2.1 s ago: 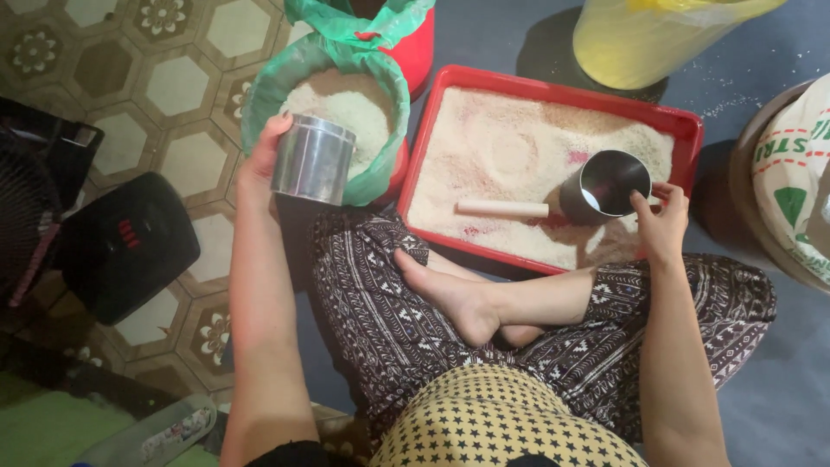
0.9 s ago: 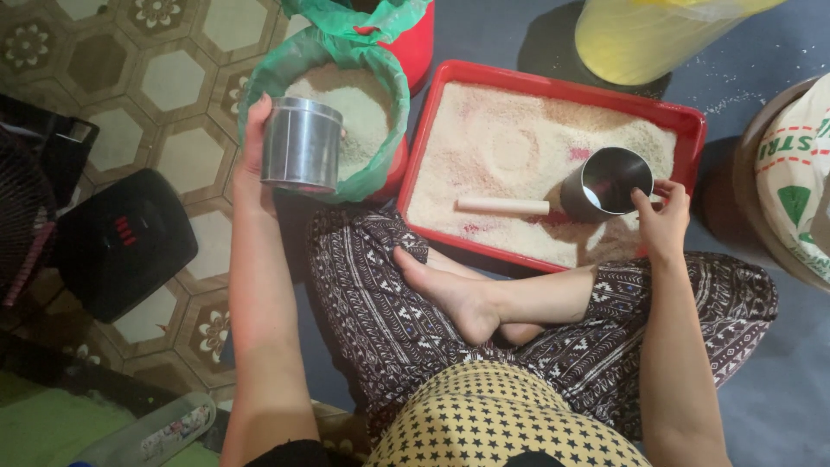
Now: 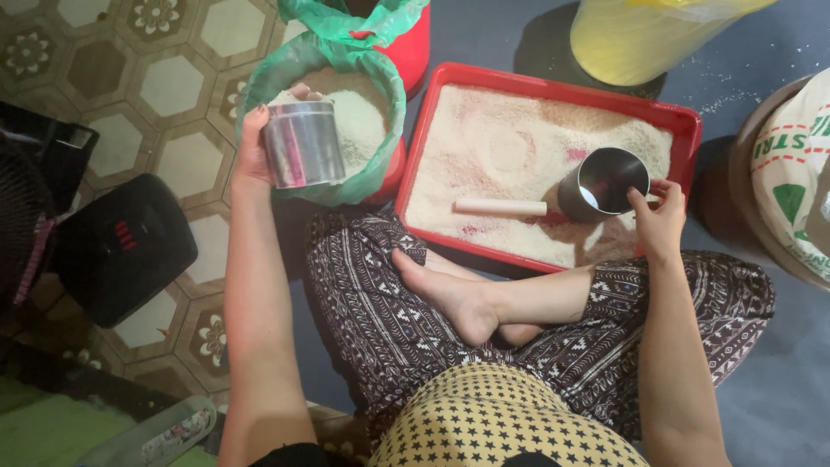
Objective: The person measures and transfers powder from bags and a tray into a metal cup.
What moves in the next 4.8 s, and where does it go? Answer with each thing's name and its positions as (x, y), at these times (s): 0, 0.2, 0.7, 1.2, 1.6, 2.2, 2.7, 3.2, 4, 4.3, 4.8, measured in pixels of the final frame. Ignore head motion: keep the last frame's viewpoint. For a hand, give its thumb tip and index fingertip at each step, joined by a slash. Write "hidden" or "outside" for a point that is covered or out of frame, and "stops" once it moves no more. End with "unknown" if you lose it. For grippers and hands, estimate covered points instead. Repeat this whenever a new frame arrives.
shiny metal measuring cup: (303, 144) (300, 144) (297, 134) (300, 128) (294, 126) (291, 125) (295, 130) (302, 131) (306, 135) (331, 124) (485, 135)
left hand: (264, 109)/(302, 89) (256, 102)/(304, 85) (248, 92)/(302, 77) (250, 72)/(301, 63) (248, 72)/(296, 65) (244, 73)/(290, 69) (253, 78)/(296, 76) (265, 79)/(303, 80) (264, 82)/(298, 86) (284, 75)/(316, 81) (450, 97)/(449, 104)

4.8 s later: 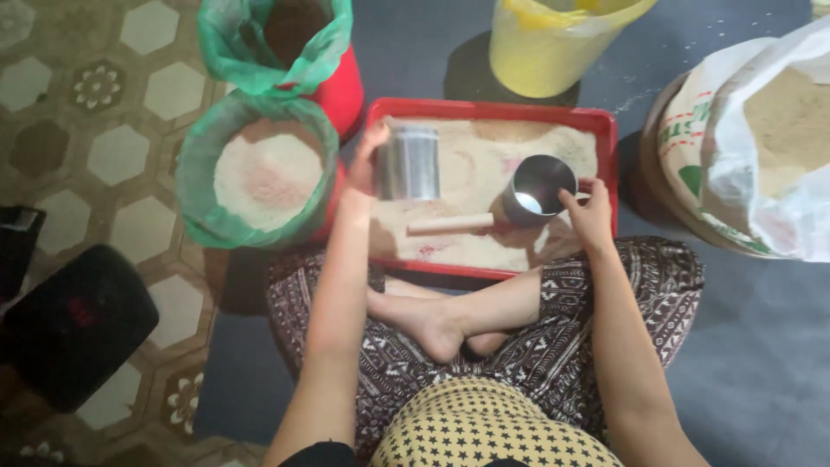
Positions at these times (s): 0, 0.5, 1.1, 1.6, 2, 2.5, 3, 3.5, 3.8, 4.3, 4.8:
shiny metal measuring cup: (409, 162) (452, 184) (461, 186) (458, 190) (448, 186) (456, 198) (462, 202) (462, 202) (462, 202) (462, 202) (468, 198)
dark metal mug with handle: (539, 189) (543, 185) (541, 187) (540, 178) (544, 171) (558, 186) stops
left hand: (383, 127)/(384, 134) (444, 159)/(442, 161) (433, 162)/(424, 172) (415, 170)/(405, 181) (411, 172)/(400, 176) (430, 194)/(422, 201) (426, 206)/(421, 211) (435, 203)/(428, 211) (433, 206)/(426, 212) (433, 205)/(427, 207) (449, 198)/(441, 198)
right hand: (561, 191)/(579, 180) (556, 191)/(575, 181) (547, 191)/(567, 179) (540, 184)/(561, 172) (548, 187)/(568, 170) (582, 256)/(597, 242) (571, 239)/(581, 226) (528, 263)/(541, 267) (525, 263)/(539, 266) (517, 274)/(539, 272) (545, 248)/(551, 250)

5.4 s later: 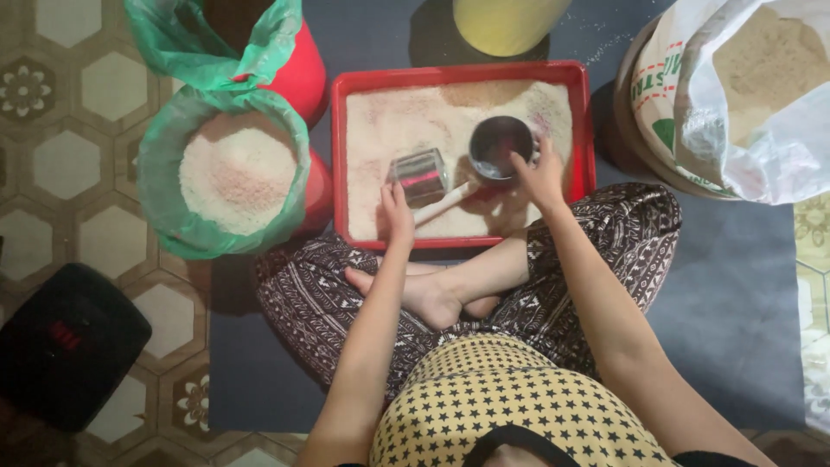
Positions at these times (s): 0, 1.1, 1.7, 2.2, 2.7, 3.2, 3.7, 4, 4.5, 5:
shiny metal measuring cup: (419, 176) (413, 185) (418, 189) (434, 175) (479, 161) (424, 112) (412, 104) (408, 108) (414, 120) (414, 120)
dark metal mug with handle: (501, 149) (375, 115) (514, 95) (514, 116) (526, 158) (517, 112) (448, 54) (438, 53) (523, 93) (496, 140)
left hand: (397, 179)/(400, 182) (388, 199)/(388, 192) (403, 197)/(393, 186) (416, 172)/(405, 173) (436, 143)/(437, 146) (411, 96)/(405, 90) (424, 127)/(430, 116) (416, 135)/(425, 122) (379, 174)/(373, 160) (430, 175)/(412, 156)
right hand: (511, 155)/(534, 132) (374, 115)/(394, 80) (501, 122)/(517, 68) (493, 157)/(503, 108) (511, 157)/(535, 128) (515, 111)/(536, 76) (429, 97)/(436, 48) (415, 104)/(410, 61) (496, 127)/(510, 88) (466, 162)/(490, 134)

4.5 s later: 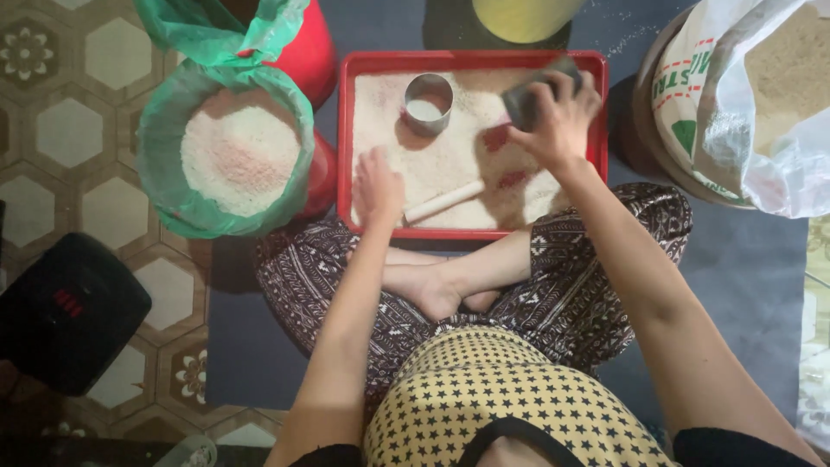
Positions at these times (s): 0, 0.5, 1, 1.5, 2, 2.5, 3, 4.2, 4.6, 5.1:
dark metal mug with handle: (542, 93) (509, 140) (504, 128) (467, 71) (464, 72) (540, 137) (535, 141) (497, 142) (464, 75) (479, 75)
white leveling stick: (444, 202) (444, 202) (444, 202) (444, 202) (444, 202) (449, 208) (374, 149) (377, 156) stops
left hand: (389, 167)/(384, 153) (440, 172)/(423, 151) (440, 138)/(436, 116) (430, 145)/(426, 135) (447, 192)/(445, 184) (445, 215)/(443, 197) (380, 161)/(365, 146) (455, 158)/(456, 144) (419, 204)/(424, 184) (418, 192)/(409, 160)
right hand: (511, 127)/(528, 88) (478, 161)/(504, 133) (492, 126)/(524, 104) (446, 113)/(453, 68) (435, 125)/(439, 87) (507, 172)/(528, 140) (500, 174)/(527, 140) (487, 145)/(524, 116) (450, 123)/(465, 65) (467, 128)/(466, 72)

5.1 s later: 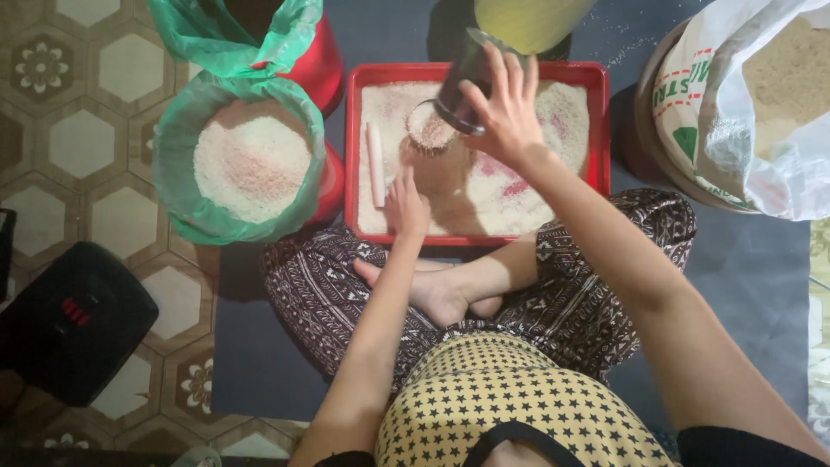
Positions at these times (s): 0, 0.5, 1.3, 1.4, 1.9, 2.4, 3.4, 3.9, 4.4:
dark metal mug with handle: (477, 82) (569, 141) (486, 125) (482, 98) (464, 68) (525, 157) (527, 149) stops
white leveling stick: (376, 165) (376, 165) (376, 165) (376, 165) (376, 165) (378, 160) (417, 95) (440, 111) (441, 147)
left hand: (419, 198)/(409, 166) (435, 220)/(419, 178) (436, 178)/(439, 161) (424, 196)/(429, 176) (429, 198)/(427, 193) (394, 177)/(386, 167) (417, 110)/(411, 91) (430, 121)/(437, 107) (430, 153)/(440, 139)
right hand: (466, 133)/(465, 79) (547, 178)/(559, 136) (471, 145)/(511, 99) (465, 137)/(495, 81) (452, 117)/(453, 63) (506, 194)/(521, 152) (503, 186)/(526, 144) stops

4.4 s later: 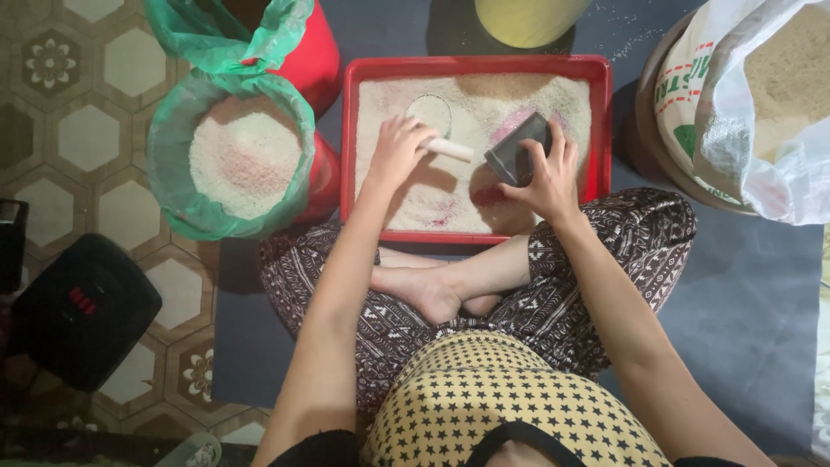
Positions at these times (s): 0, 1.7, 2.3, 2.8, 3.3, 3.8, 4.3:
shiny metal measuring cup: (429, 121) (429, 121) (438, 125) (376, 134) (232, 196) (227, 191) (218, 195)
white leveling stick: (436, 144) (429, 194) stops
left hand: (426, 150)/(436, 136) (467, 133)/(415, 94) (460, 147)/(424, 95) (394, 169)/(377, 81) (265, 210)/(250, 142) (238, 193)/(243, 146) (229, 186)/(238, 141)
right hand: (498, 185)/(523, 142) (456, 275)/(459, 268) (455, 268)/(461, 269) (457, 270)/(462, 270) (458, 264)/(464, 264) stops

